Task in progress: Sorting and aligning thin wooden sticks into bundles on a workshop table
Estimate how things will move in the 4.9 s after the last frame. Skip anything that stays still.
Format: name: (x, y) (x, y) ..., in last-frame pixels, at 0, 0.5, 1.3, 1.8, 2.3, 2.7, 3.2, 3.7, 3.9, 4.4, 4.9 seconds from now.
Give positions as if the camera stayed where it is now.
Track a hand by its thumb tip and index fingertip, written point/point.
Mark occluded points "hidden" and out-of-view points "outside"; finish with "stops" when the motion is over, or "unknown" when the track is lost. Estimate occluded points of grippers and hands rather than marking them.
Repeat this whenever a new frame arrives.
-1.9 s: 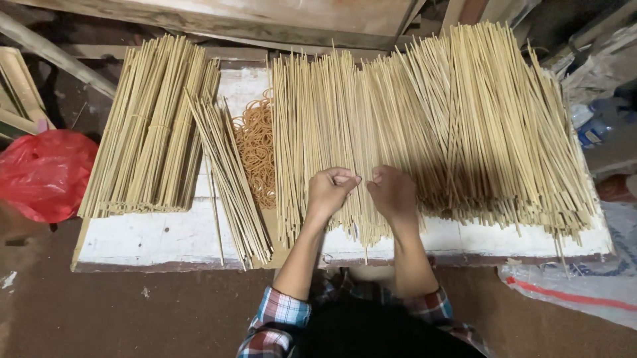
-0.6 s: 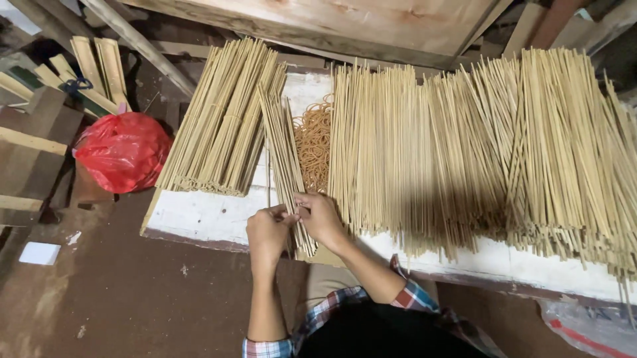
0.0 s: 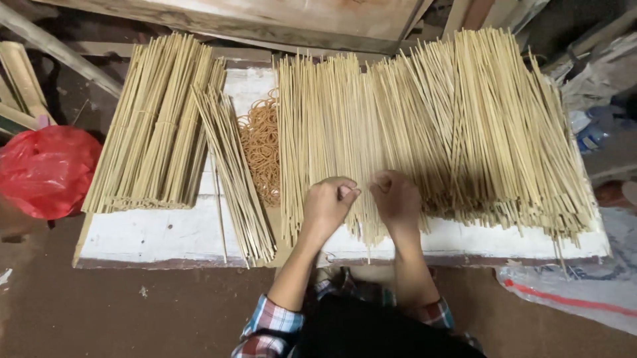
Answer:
few thin wooden sticks: hidden hidden hidden (377, 136) (373, 130) (383, 127) (378, 132) (247, 177) (230, 182) hidden hidden
left hand: (359, 195)/(358, 188) (369, 185)/(371, 184) (374, 185)/(376, 183) (376, 184)/(378, 173) (378, 184)/(376, 176) (375, 179)/(371, 168) (369, 172)/(361, 163) (261, 209)/(254, 200) (244, 211)/(235, 206) (349, 191)/(342, 184) (365, 182)/(358, 179)
right hand: (369, 185)/(376, 180) (366, 189)/(374, 176) (369, 187)/(376, 175) (381, 190)/(381, 177) (381, 182)/(385, 174) (381, 178)/(384, 170) (377, 174)/(381, 167) (263, 221)/(264, 198) (242, 225)/(243, 203) (373, 180)/(374, 183) (372, 188)/(374, 182)

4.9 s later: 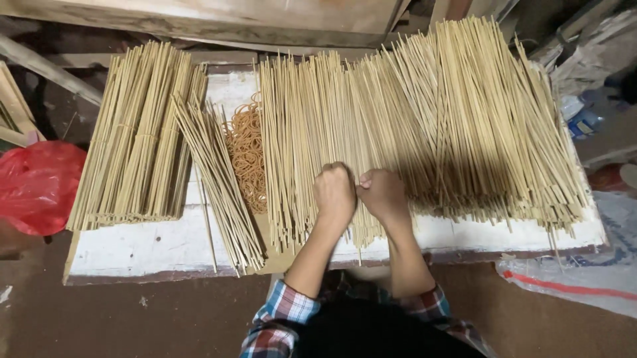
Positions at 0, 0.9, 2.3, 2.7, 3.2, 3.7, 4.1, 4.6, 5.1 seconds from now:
few thin wooden sticks: hidden (353, 152) (357, 118) (298, 119) (216, 186) hidden hidden hidden hidden
left hand: (350, 182)/(343, 179) (350, 177)/(346, 174) (360, 166)/(359, 160) (318, 191)/(315, 177) (222, 217)/(214, 208) (334, 188)/(332, 185) (345, 176)/(346, 176) (347, 178)/(346, 176) (360, 185)/(364, 185)
right hand: (358, 187)/(360, 182) (352, 185)/(361, 171) (360, 187)/(367, 172) (319, 203)/(324, 189) (228, 231)/(231, 212) (351, 184)/(356, 182) (354, 182)/(357, 176) (345, 187)/(357, 176) (356, 189)/(364, 179)

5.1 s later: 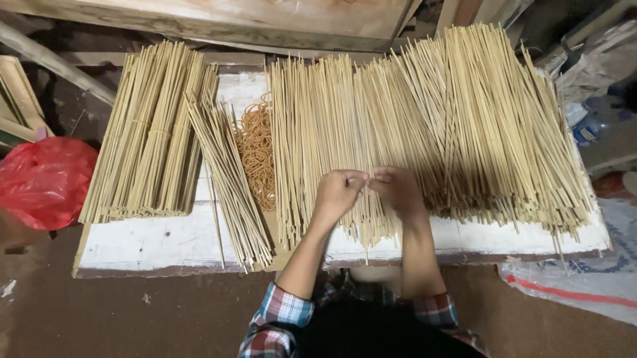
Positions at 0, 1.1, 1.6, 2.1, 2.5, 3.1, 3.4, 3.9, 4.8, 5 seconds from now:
few thin wooden sticks: (365, 147) (364, 139) (305, 139) (223, 186) hidden hidden hidden hidden hidden hidden
few thin wooden sticks: hidden hidden hidden hidden hidden hidden hidden (359, 147) (360, 135) (363, 132)
left hand: (369, 184)/(373, 184) (364, 179)/(361, 167) (319, 197)/(315, 183) (238, 217)/(224, 209) (306, 197)/(298, 187) (354, 180)/(355, 172) (351, 181)/(353, 171) (360, 178)/(365, 177) (363, 180)/(364, 176) (362, 180)/(362, 173)
right hand: (364, 188)/(372, 179) (375, 184)/(376, 172) (317, 202)/(320, 187) (242, 229)/(237, 206) (328, 187)/(328, 181) (364, 184)/(368, 178) (353, 182)/(366, 171) (360, 180)/(368, 167) (376, 178)/(377, 175) (378, 177)/(378, 171)

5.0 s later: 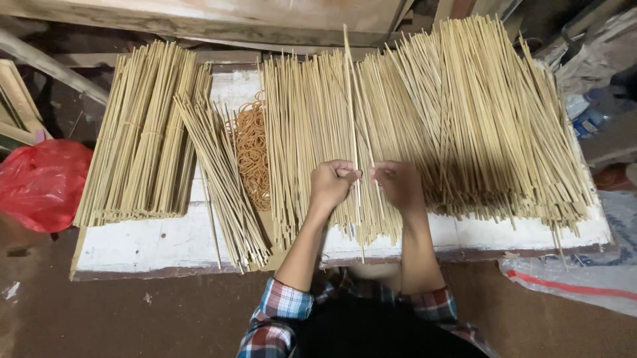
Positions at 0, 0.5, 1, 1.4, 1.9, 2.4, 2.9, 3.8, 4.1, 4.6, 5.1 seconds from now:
few thin wooden sticks: (357, 129) (371, 142) (366, 124) (356, 135) (217, 188) hidden hidden hidden hidden hidden hidden
few thin wooden sticks: hidden hidden hidden hidden hidden hidden (356, 139) (374, 118) (364, 113) (304, 132) (217, 187)
left hand: (357, 178)/(357, 170) (359, 179)/(358, 173) (358, 175)/(356, 168) (349, 184)/(346, 173) (235, 220)/(226, 212) (308, 193)/(304, 183) (355, 183)/(353, 174) (368, 173)/(372, 168) (370, 171)/(366, 167) (317, 188)/(315, 174) (226, 216)/(218, 209)
right hand: (374, 174)/(374, 168) (384, 165)/(377, 179) (383, 162)/(377, 158) (363, 176)/(365, 167) (238, 219)/(230, 203) (336, 175)/(337, 173) (365, 175)/(369, 163) (376, 175)/(374, 161) (376, 176)/(373, 161) (322, 183)/(323, 172) (229, 217)/(226, 205)

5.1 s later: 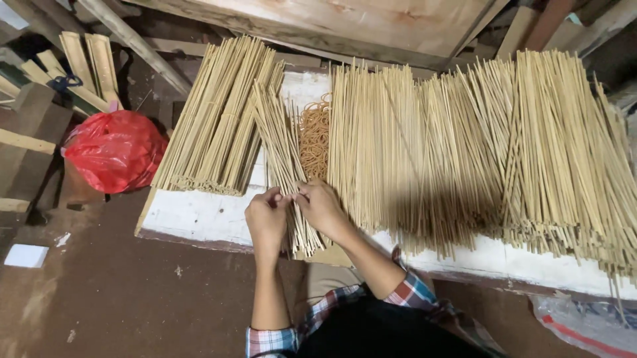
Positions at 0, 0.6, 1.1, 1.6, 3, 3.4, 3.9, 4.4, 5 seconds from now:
few thin wooden sticks: hidden hidden hidden hidden (416, 155) (432, 142) (369, 147) (285, 174) hidden
left hand: (290, 199)/(282, 192) (428, 193)/(424, 188) (421, 192)/(418, 190) (419, 188)/(417, 179) (416, 185)/(412, 176) (425, 184)/(423, 173) (378, 197)/(372, 183) (288, 197)/(283, 191) (274, 193)/(267, 205)
right hand: (295, 200)/(292, 189) (438, 182)/(431, 193) (423, 180)/(424, 174) (417, 190)/(426, 182) (416, 193)/(422, 184) (438, 184)/(437, 171) (377, 204)/(379, 179) (293, 213)/(291, 194) (277, 200)/(303, 207)

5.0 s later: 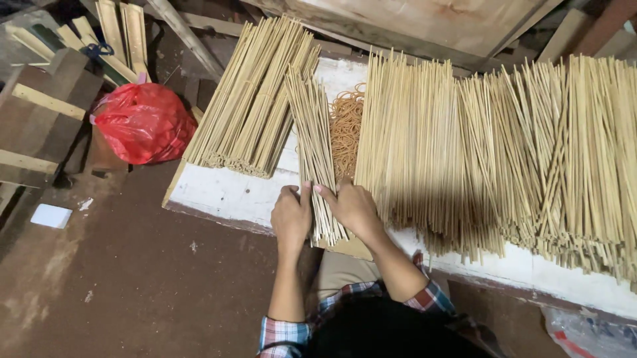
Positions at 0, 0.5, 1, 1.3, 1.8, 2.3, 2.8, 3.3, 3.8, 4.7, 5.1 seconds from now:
loose bundle of thin wooden sticks: (315, 155) (312, 157) (321, 161) (324, 149) (332, 148) (326, 114) (297, 133) (304, 141) (232, 137) (269, 172) (274, 173)
left hand: (306, 181)/(296, 192) (310, 188)/(314, 200) (300, 193)/(311, 203) (317, 147)/(324, 158) (311, 130)/(317, 136) (349, 131)/(337, 103) (327, 169)/(294, 125) (332, 169)/(305, 140) (306, 166)/(199, 172) (280, 166)/(285, 162) (287, 170)/(291, 162)
right hand: (311, 189)/(333, 198) (311, 186)/(326, 192) (323, 192)/(326, 193) (329, 195)/(335, 192) (319, 197)/(321, 192) (322, 188)/(333, 169) (281, 200)/(286, 183) (292, 196)/(290, 178) (321, 187)/(312, 167) (314, 174)/(314, 169) (329, 171)/(334, 161)

